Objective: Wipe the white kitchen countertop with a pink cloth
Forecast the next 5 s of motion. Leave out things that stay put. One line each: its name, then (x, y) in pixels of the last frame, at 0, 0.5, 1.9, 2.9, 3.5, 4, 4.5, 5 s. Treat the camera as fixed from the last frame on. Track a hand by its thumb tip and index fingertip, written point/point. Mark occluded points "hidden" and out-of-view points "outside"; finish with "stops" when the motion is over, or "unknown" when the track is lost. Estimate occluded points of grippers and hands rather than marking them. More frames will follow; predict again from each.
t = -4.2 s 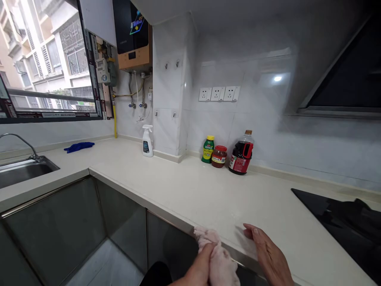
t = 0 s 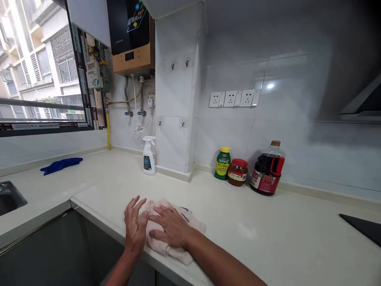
pink cloth: (173, 230) (217, 203) (150, 204) (320, 250) (221, 236) (214, 273) (222, 280) outside
left hand: (146, 212)/(148, 200) (161, 217)/(158, 206) (158, 213)/(155, 200) unknown
right hand: (149, 237)/(148, 218) (205, 196)/(205, 190) (137, 218)/(131, 207) (301, 244)/(295, 232) (200, 243)/(201, 240) outside/(188, 259) outside/(192, 270) outside

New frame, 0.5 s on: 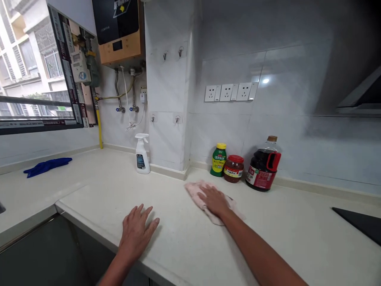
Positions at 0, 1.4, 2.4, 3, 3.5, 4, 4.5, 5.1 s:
pink cloth: (212, 202) (142, 206) (315, 246) (217, 239) (210, 282) outside outside outside
left hand: (154, 220)/(151, 209) (150, 217)/(146, 203) unknown
right hand: (200, 195)/(200, 189) (128, 222)/(121, 211) (296, 241)/(290, 229) (194, 248)/(195, 245) outside/(181, 269) outside/(185, 279) outside outside

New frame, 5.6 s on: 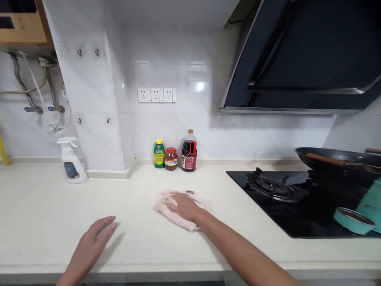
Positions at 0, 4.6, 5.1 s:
left hand: (114, 224)/(115, 221) (170, 245)/(167, 233) (170, 244)/(168, 232)

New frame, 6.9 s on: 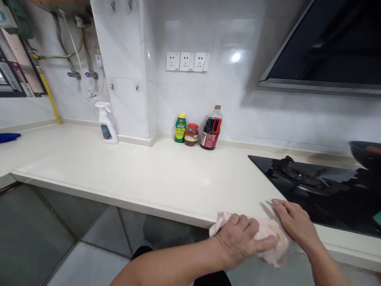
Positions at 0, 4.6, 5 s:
pink cloth: (256, 237) (143, 172) (176, 201)
left hand: (255, 242)/(273, 237) (160, 162)/(154, 157) (192, 209)/(193, 189)
right hand: (275, 204)/(272, 204) (200, 206)/(197, 201) (212, 195)/(207, 192)

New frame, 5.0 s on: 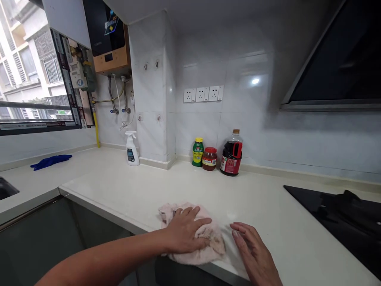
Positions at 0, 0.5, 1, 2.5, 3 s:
pink cloth: (192, 234) (158, 211) (207, 251) (322, 274) (258, 194)
left hand: (210, 248)/(211, 222) (175, 204)/(169, 193) (215, 238)/(210, 208) (153, 209)/(156, 203) unknown
right hand: (234, 233)/(229, 228) (231, 232)/(224, 230) (235, 233)/(229, 226) (319, 261)/(316, 251) (249, 187)/(253, 183)

